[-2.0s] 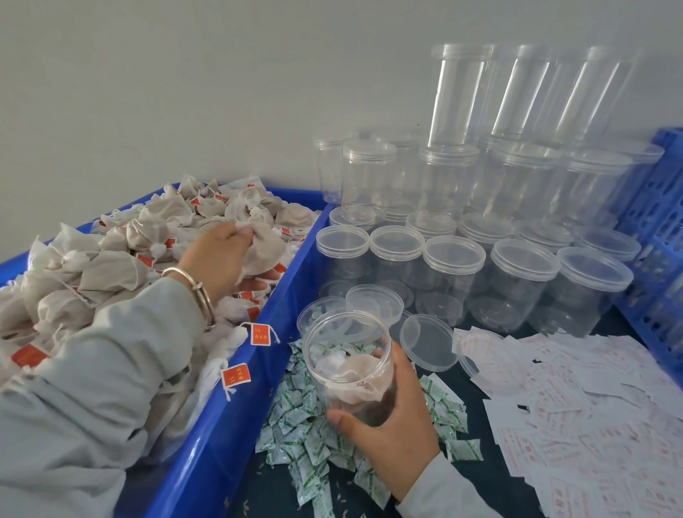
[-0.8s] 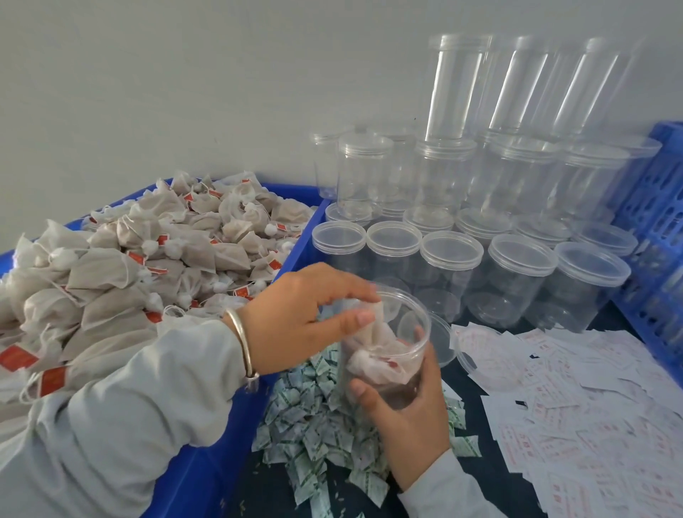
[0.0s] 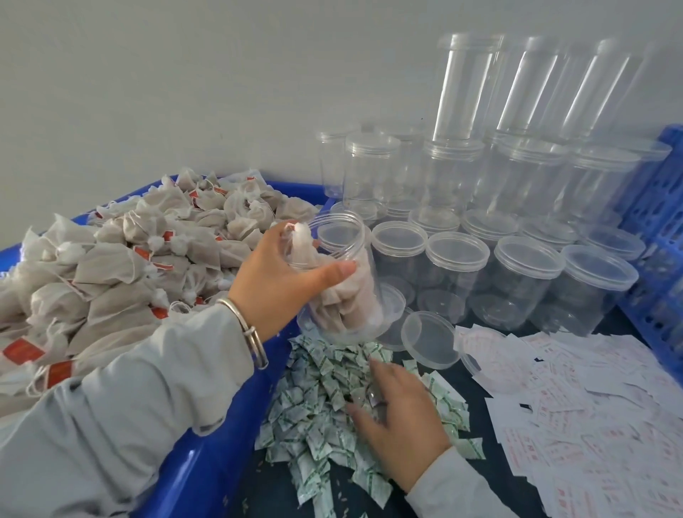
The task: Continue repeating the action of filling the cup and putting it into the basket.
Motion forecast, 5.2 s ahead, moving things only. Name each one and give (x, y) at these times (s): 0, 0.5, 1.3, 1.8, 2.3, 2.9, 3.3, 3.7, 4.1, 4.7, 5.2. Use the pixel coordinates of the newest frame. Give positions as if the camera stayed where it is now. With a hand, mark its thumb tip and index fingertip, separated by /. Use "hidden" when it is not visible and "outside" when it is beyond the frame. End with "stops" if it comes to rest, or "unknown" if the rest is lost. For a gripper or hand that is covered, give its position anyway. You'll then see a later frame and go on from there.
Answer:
clear plastic cup: (336, 278) (355, 306) (382, 348) (382, 342) (376, 342) (373, 344) (373, 343) (373, 343) (372, 343) (384, 349) (383, 351)
cloth tea bag with red tag: (311, 262) (336, 285) (366, 329) (365, 324) (363, 328) (363, 329) (363, 328) (362, 328) (362, 328) (369, 335) (368, 340)
small green and white sachet: hidden hidden (425, 336) (390, 350) (389, 353) (389, 353) (388, 353) (387, 353) (387, 354) (392, 359) (394, 357)
white paper slip with red print: hidden hidden hidden hidden hidden hidden hidden (526, 367) (532, 355) (513, 354) (387, 372)
left hand: (358, 272)/(321, 233) (396, 314)/(353, 261) (399, 398)/(386, 300) (400, 388)/(383, 289) (403, 391)/(384, 290) (404, 391)/(382, 288) (402, 392)/(383, 289) (401, 392)/(382, 289) (402, 394)/(383, 288) (408, 402)/(387, 292) (401, 400)/(396, 302)
right hand: (343, 396)/(360, 343) (363, 387)/(350, 368) (431, 337)/(432, 327) (458, 333)/(458, 311) (501, 389)/(507, 361) (506, 388)/(519, 354) (537, 384)/(524, 353) (497, 385)/(510, 349) (538, 355)/(546, 342) (501, 336)/(505, 314) (406, 361)/(370, 364)

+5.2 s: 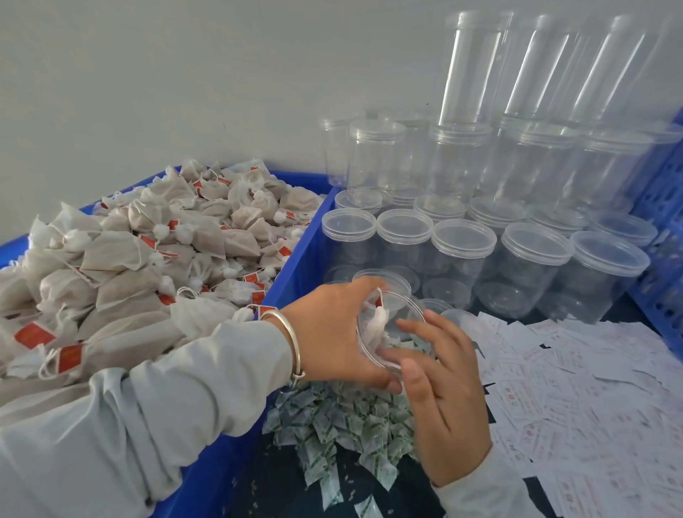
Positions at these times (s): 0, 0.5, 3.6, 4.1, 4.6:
clear plastic cup: (388, 340) (388, 339) outside hidden hidden
right hand: (412, 346)/(376, 349) (391, 369)/(383, 366) outside (481, 241)/(484, 220) (430, 251)/(475, 212)

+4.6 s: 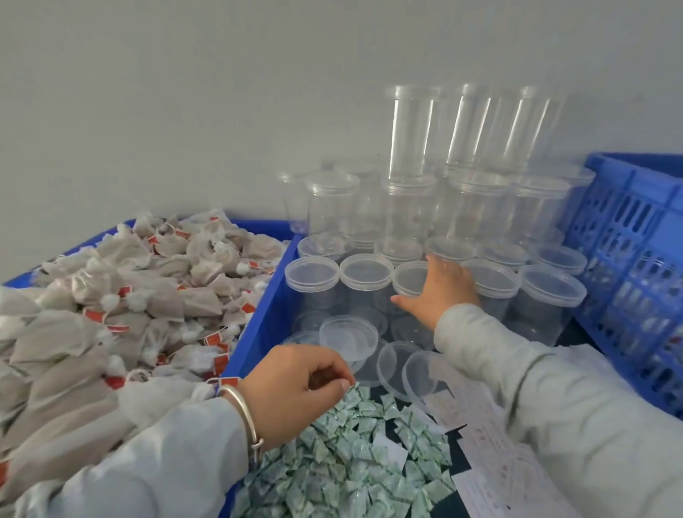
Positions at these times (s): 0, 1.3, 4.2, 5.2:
clear plastic cup: (414, 304) (373, 382) hidden (389, 379)
translucent plastic lid: (416, 278) (338, 364) hidden (465, 370)
left hand: (349, 378)/(357, 388) (377, 386)/(334, 332) unknown
right hand: (392, 295)/(430, 254) (356, 404)/(394, 345) unknown

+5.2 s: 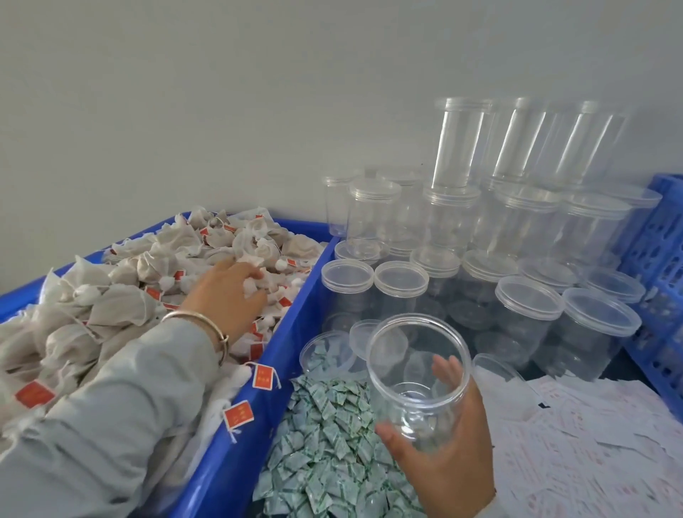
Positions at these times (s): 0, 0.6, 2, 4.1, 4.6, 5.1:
clear plastic cup: (418, 385) (383, 383) (366, 408) (360, 412) (368, 421) (360, 416)
cloth tea bag with red tag: hidden hidden (342, 364) (376, 435) (379, 446) (381, 441)
cloth tea bag with red tag: hidden hidden hidden (227, 245) (359, 395) (356, 430)
left hand: (259, 284)/(260, 268) (255, 350)/(242, 345) (352, 391)/(376, 339) (220, 234)/(235, 228) (364, 381)/(380, 371) (252, 311)/(242, 260)
right hand: (368, 443)/(428, 354) (334, 460)/(395, 357) (330, 466)/(381, 363) (407, 401)/(402, 399) (324, 468)/(352, 385) (315, 502)/(357, 377)

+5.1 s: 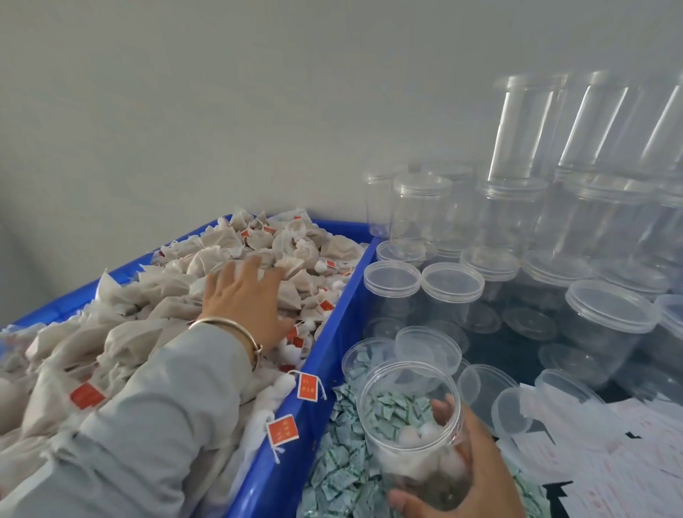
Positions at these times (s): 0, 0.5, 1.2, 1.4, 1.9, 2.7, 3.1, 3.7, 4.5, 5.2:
cloth tea bag with red tag: hidden hidden (373, 334) (398, 357) (423, 447) (412, 453) (412, 453) (411, 451) (411, 457) (415, 455)
cloth tea bag with red tag: hidden hidden hidden hidden hidden hidden hidden (352, 295) (413, 400) (413, 404)
left hand: (293, 315)/(283, 262) (269, 338)/(258, 326) (379, 306)/(405, 305) (406, 346)/(407, 337) (443, 413)/(380, 431) (296, 351)/(300, 343) (292, 333)/(280, 326) (364, 292)/(347, 274) (443, 408)/(449, 388) (303, 350)/(297, 335)
right hand: outside/(411, 392) (428, 417)/(416, 424) (372, 514)/(411, 389) (369, 505)/(405, 378) unknown

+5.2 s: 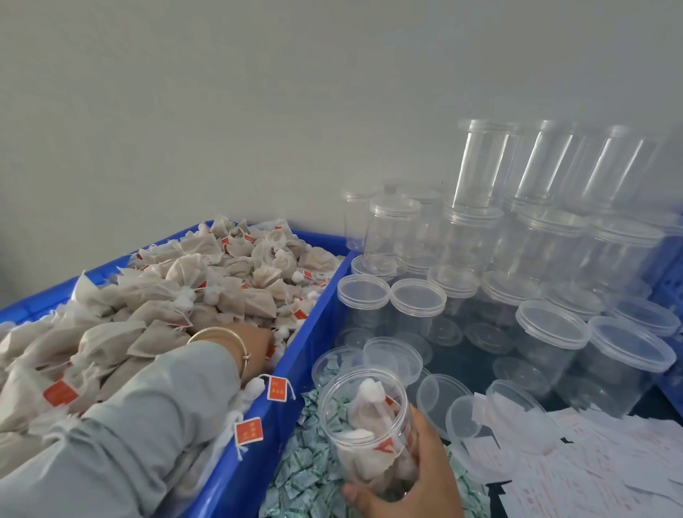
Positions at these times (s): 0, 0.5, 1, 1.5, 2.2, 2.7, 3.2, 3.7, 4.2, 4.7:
clear plastic cup: (371, 434) (371, 433) (370, 432) (370, 431) (376, 436) (402, 420) (382, 401) (358, 348) (367, 347) (397, 405)
cloth tea bag with red tag: (372, 408) (372, 408) (372, 407) (371, 406) (393, 399) (408, 393) (389, 372) (357, 326) (363, 324) (398, 391)
cloth tea bag with red tag: hidden hidden hidden (283, 269) (369, 404) (384, 410) (369, 390) (349, 350) (356, 351) (384, 417)
small green and white sachet: hidden hidden hidden hidden hidden hidden hidden hidden (412, 425) (465, 411)
left hand: (275, 357)/(270, 343) (269, 363)/(271, 357) (280, 342)/(285, 339) (272, 252)/(260, 258) (370, 404)/(391, 392) (417, 445)/(390, 413) (396, 442)/(378, 396) (384, 378)/(353, 348) (392, 384)/(361, 347) (408, 468)/(407, 348)
right hand: (330, 507)/(373, 393) (332, 506)/(368, 391) outside/(368, 399) outside/(367, 398) (335, 499)/(380, 395) (350, 474)/(412, 390) (399, 438)/(421, 379) outside/(356, 513) (408, 427)/(401, 443) (469, 413)/(471, 399)

